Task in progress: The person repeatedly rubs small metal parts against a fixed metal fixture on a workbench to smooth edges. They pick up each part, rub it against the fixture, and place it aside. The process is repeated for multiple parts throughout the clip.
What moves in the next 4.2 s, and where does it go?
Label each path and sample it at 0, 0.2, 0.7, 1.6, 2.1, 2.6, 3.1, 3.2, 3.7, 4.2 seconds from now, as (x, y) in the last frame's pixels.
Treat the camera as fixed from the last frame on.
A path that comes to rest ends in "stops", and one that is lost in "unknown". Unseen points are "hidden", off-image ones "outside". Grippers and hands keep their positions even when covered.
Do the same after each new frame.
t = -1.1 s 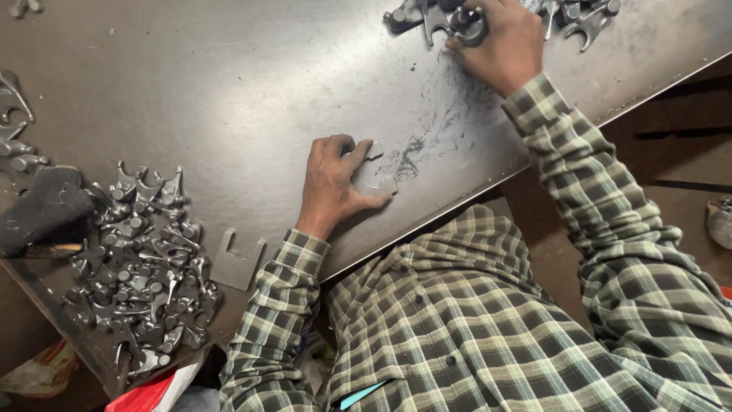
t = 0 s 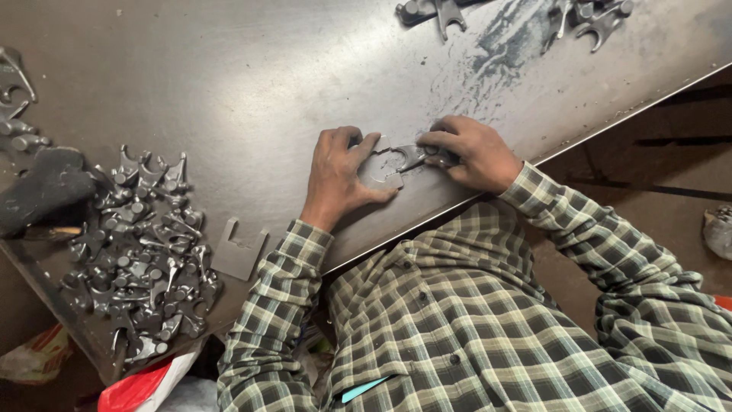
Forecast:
grey metal shift fork: hidden hidden outside (447, 49) (422, 137) (414, 160) (454, 139) (484, 96) (482, 138) hidden
grey metal shift fork: (448, 15) (448, 15) (448, 15) (430, 69) (453, 74) (453, 74) (453, 74) (449, 72) (461, 111) (415, 155)
grey metal shift fork: (416, 11) (416, 11) (416, 11) (412, 49) (415, 57) stops

